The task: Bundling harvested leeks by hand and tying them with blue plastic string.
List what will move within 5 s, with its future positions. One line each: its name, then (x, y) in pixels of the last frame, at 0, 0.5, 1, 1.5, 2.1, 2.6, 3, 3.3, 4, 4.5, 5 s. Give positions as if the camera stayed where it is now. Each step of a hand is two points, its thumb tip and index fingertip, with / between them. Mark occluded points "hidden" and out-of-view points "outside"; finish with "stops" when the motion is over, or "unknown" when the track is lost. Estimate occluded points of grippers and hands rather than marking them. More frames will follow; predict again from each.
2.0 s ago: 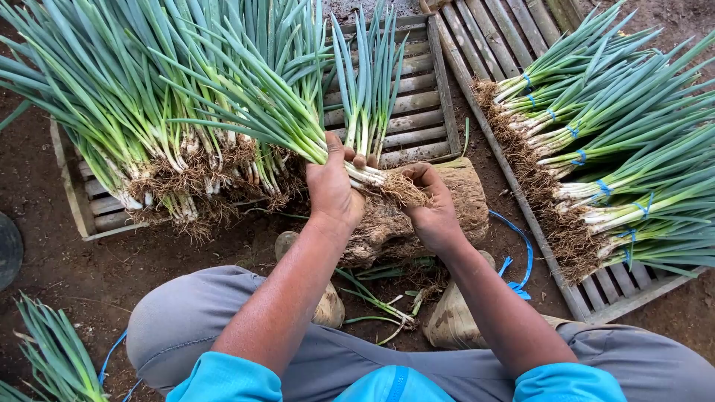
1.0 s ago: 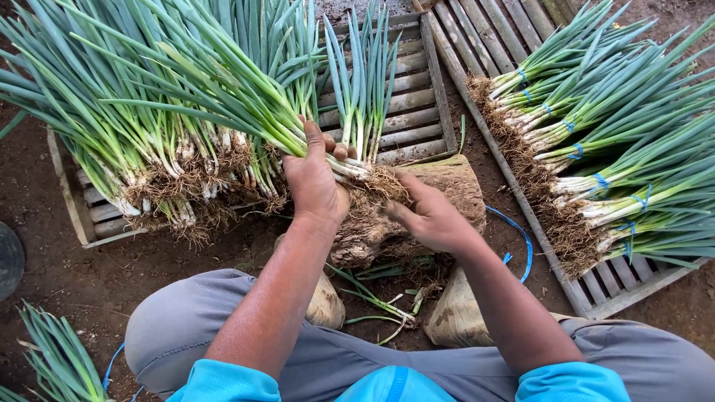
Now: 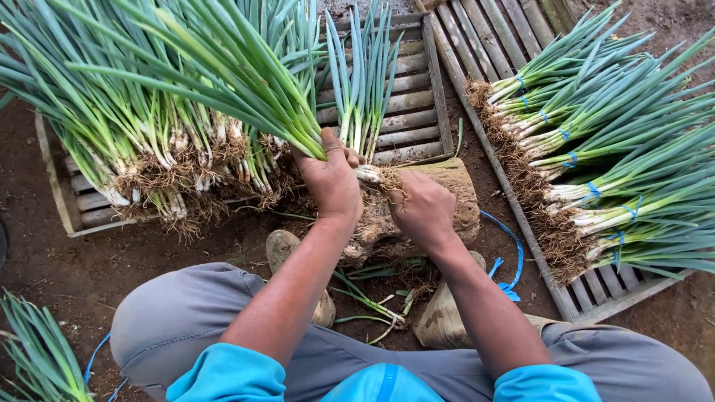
bunch of leeks: (274, 106) (276, 112) (279, 99) (186, 61) (265, 98) (242, 89) (270, 96) (289, 97) (225, 90) (246, 97) (260, 100)
left hand: (320, 126)/(299, 115) (309, 139)/(291, 127) (318, 132)/(302, 124) (233, 76)/(223, 49) (309, 126)/(299, 111) (290, 109)/(283, 93) (311, 119)/(304, 100) (327, 126)/(321, 105) (278, 109)/(274, 84) (289, 118)/(293, 100) (300, 122)/(303, 104)
right hand: (390, 185)/(401, 189) (363, 214)/(373, 212) (376, 209)/(367, 210) (368, 250)/(370, 249) (379, 197)/(371, 186) (405, 214)/(409, 218) (382, 205)/(375, 192) (388, 197)/(394, 206) (444, 182)/(435, 183) (365, 206)/(363, 201) (376, 206)/(376, 219)

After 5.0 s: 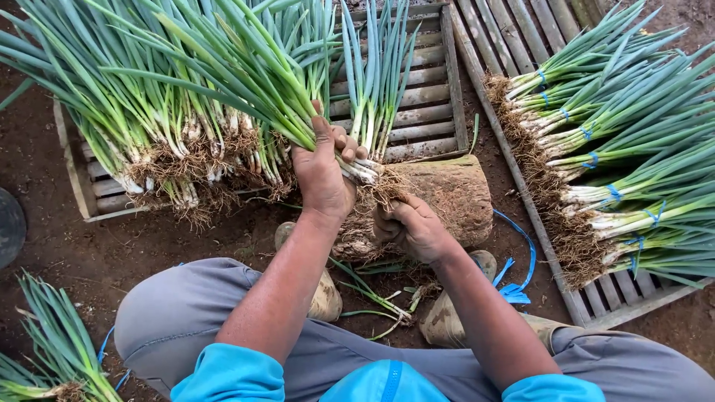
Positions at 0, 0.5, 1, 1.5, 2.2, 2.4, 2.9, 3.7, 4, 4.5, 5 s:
bunch of leeks: (274, 95) (218, 88) (258, 94) (275, 105) (266, 95) (285, 98) (247, 86) (167, 98) (204, 98) (289, 129) (337, 135)
single leek with a thick stem: (359, 103) (359, 103) (359, 103) (359, 103) (359, 103) (359, 103) (359, 103) (359, 103) (350, 112) (370, 146) (373, 140)
single leek with blue-green leaves: (372, 105) (372, 105) (372, 105) (372, 105) (372, 105) (372, 105) (372, 105) (372, 105) (377, 108) (398, 143) (407, 145)
left hand: (314, 118)/(317, 100) (253, 104)/(261, 82) (297, 117)/(306, 97) (309, 129)/(317, 111) (310, 121)/(314, 100) (327, 126)/(331, 101) (293, 110)/(293, 81) (225, 109)/(219, 91) (262, 110)/(250, 100) (338, 162)/(325, 157) (376, 181)/(360, 169)
right hand: (388, 204)/(388, 217) (392, 223)/(385, 207) (402, 200)/(410, 205) (395, 199)/(407, 197) (422, 182)/(422, 167) (408, 192)/(405, 184) (430, 189)/(426, 180) (361, 159)/(365, 156) (377, 155)/(377, 153) (410, 203)/(409, 200) (405, 223)/(401, 208)

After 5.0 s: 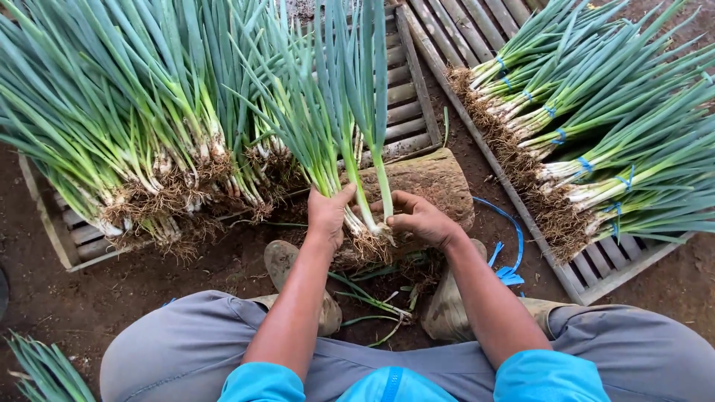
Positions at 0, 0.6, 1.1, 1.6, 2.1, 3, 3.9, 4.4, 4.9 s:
bunch of leeks: (307, 145) (286, 136) (208, 144) (188, 145) (174, 145) (241, 135) (277, 135) (249, 134) (222, 138)
single leek with a thick stem: (344, 145) (317, 137) (241, 119) (232, 122) (215, 114) (283, 115) (319, 118) (293, 112) (260, 110)
single leek with blue-green leaves: (377, 145) (432, 136) (489, 150) (437, 174) (406, 193) (398, 184) stops
left hand: (352, 185)/(335, 175) (341, 171)/(316, 148) (281, 151)/(257, 148) (264, 145)/(238, 144) (249, 137)/(221, 136) (313, 151)/(281, 133) (337, 167)/(316, 145) (323, 154)/(302, 134) (305, 144)/(282, 137)
right hand: (386, 222)/(380, 208) (397, 185)/(401, 179) (412, 183)/(415, 175) (416, 202)/(409, 175) (383, 197)/(381, 188) (369, 196)/(356, 177) (360, 206)/(364, 201) (362, 214)/(361, 164) (372, 193)/(372, 187)

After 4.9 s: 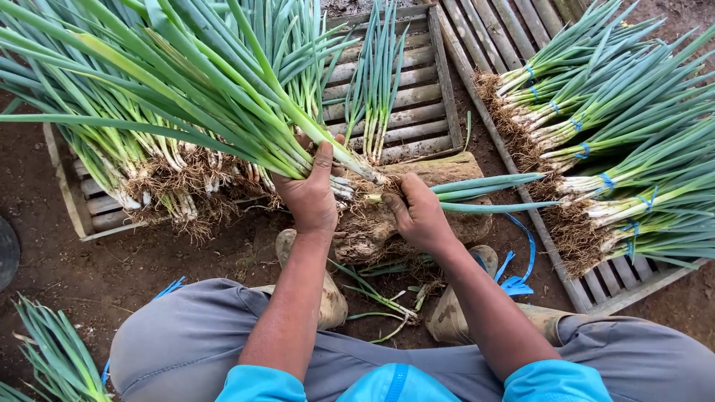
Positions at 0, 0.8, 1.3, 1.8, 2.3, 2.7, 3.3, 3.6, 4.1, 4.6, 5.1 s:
bunch of leeks: (246, 128) (243, 129) (249, 130) (245, 138) (251, 129) (253, 134) (267, 141) (274, 141) (269, 143) (174, 126) (240, 139)
single leek with a thick stem: (285, 103) (294, 109) (292, 109) (285, 119) (300, 120) (295, 118) (308, 121) (316, 126) (319, 132) (230, 108) (285, 127)
left hand: (328, 141)/(305, 132) (322, 140)/(296, 125) (320, 144)/(296, 132) (320, 151)/(298, 140) (325, 149)/(298, 138) (320, 147)/(295, 137) (333, 155)/(309, 144) (344, 164)/(314, 149) (350, 164)/(319, 148) (253, 120)/(225, 113) (308, 148)/(295, 136)
right hand: (388, 195)/(389, 189) (386, 201)/(385, 211) (391, 198)/(396, 203) (402, 182)/(395, 190) (384, 207)/(392, 213) (390, 200)/(395, 200) (393, 206)/(387, 212) (395, 207)/(392, 206) (403, 202)/(411, 206) (423, 213)/(411, 226) (380, 221)/(376, 181)

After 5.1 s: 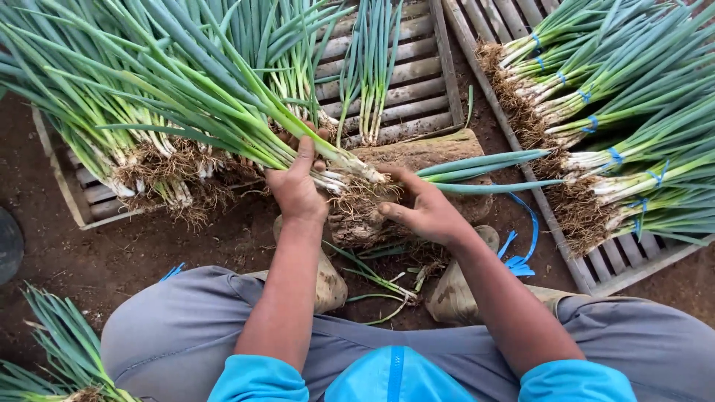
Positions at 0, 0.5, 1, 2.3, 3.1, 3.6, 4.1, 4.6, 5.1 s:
bunch of leeks: (235, 128) (254, 126) (291, 117) (273, 119) (355, 169) (356, 166) (354, 164) (286, 118) (287, 130)
single leek with a thick stem: (279, 114) (295, 110) (334, 117) (318, 116) (385, 161) (387, 128) hidden hidden hidden
left hand: (305, 135)/(290, 123) (323, 142)/(305, 136) (342, 154)/(335, 146) (331, 146)/(323, 141) (385, 200)/(378, 196) (357, 183)/(380, 195) (381, 194)/(381, 199) (324, 151)/(319, 145) (319, 167)/(315, 164)
right hand: (381, 208)/(375, 167) (402, 206)/(397, 205) (399, 202)/(389, 169) (412, 237)/(413, 229) (385, 214)/(394, 191) (383, 210)/(394, 162) (380, 230)/(386, 207) (411, 186)/(416, 167) (416, 187)/(424, 175)

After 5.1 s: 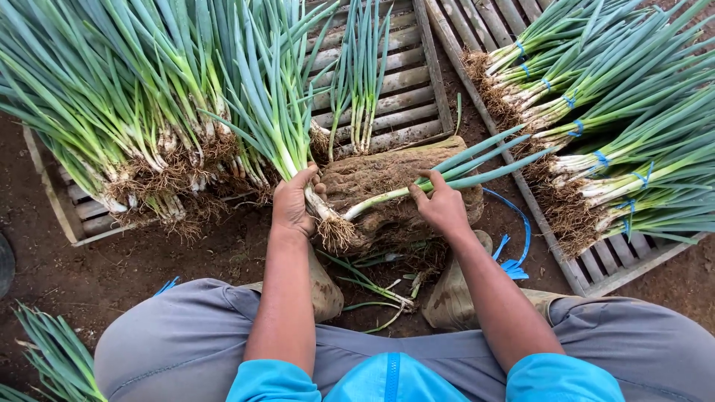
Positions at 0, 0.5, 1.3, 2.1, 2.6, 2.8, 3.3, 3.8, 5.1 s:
bunch of leeks: (279, 134) (284, 137) (353, 175) (365, 182) (366, 182) (364, 177) (329, 131) (268, 113) (219, 135)
single leek with blue-green leaves: (430, 184) (445, 177) (416, 187) (388, 181) hidden hidden hidden hidden hidden
left hand: (312, 169)/(308, 167) (319, 176)/(312, 172) (381, 218)/(376, 211) (391, 216)/(386, 214) (399, 225)/(390, 216) (392, 222)/(383, 216) (360, 180)/(362, 169) (333, 162)/(326, 144) (298, 149)/(290, 148)
right hand: (409, 188)/(416, 176) (422, 184)/(429, 182) (411, 193)/(434, 162) (391, 203)/(399, 175) (378, 207)/(380, 194) (386, 197)/(381, 188) (472, 188)/(478, 183) (382, 226)/(386, 207) (371, 236)/(387, 202)

